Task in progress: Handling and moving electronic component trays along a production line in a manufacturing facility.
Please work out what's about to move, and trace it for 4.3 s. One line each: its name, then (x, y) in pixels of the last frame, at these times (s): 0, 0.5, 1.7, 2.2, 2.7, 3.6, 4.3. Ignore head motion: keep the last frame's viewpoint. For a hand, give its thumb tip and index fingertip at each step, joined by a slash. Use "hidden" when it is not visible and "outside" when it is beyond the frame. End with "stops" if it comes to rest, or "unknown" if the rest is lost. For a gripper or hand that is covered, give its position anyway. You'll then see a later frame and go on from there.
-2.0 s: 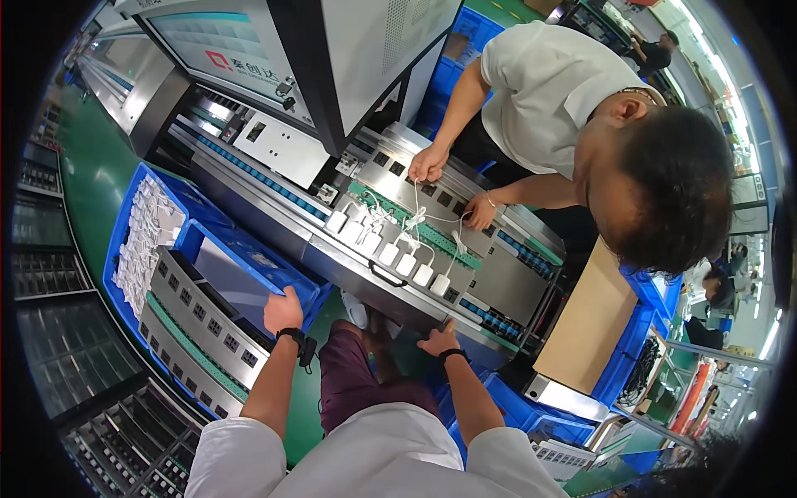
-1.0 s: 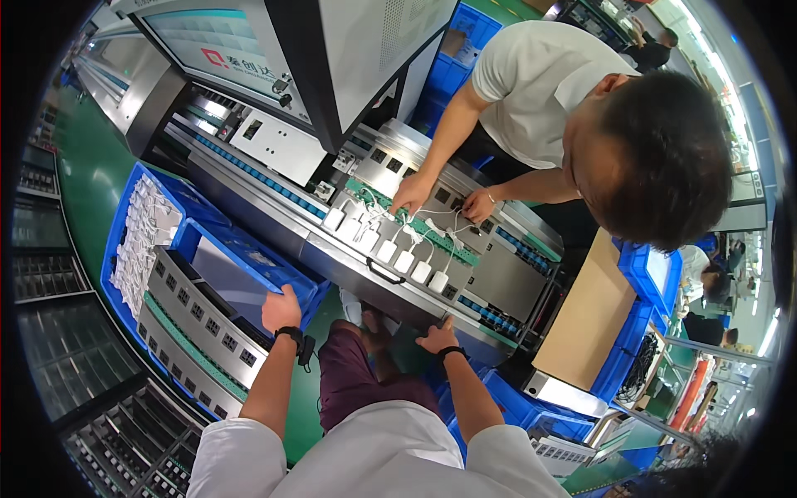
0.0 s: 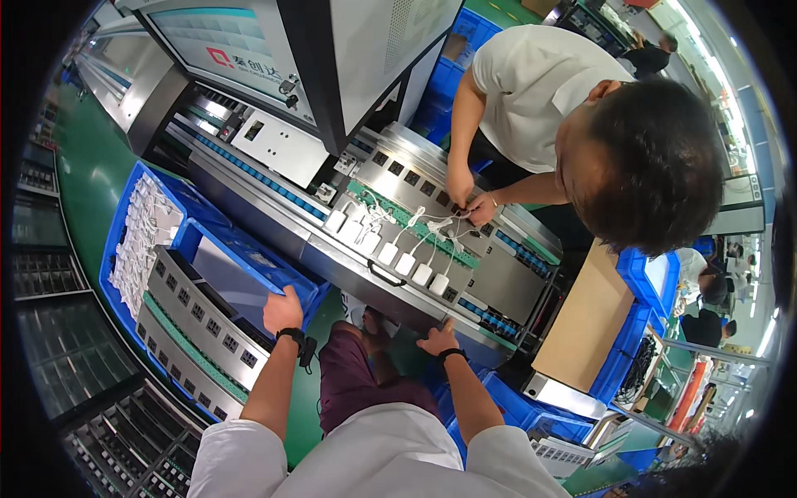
right hand: (418, 342)/(431, 333) (419, 340)/(432, 333) (468, 365)/(472, 358) (540, 395)/(548, 397) (538, 395)/(538, 399) unknown

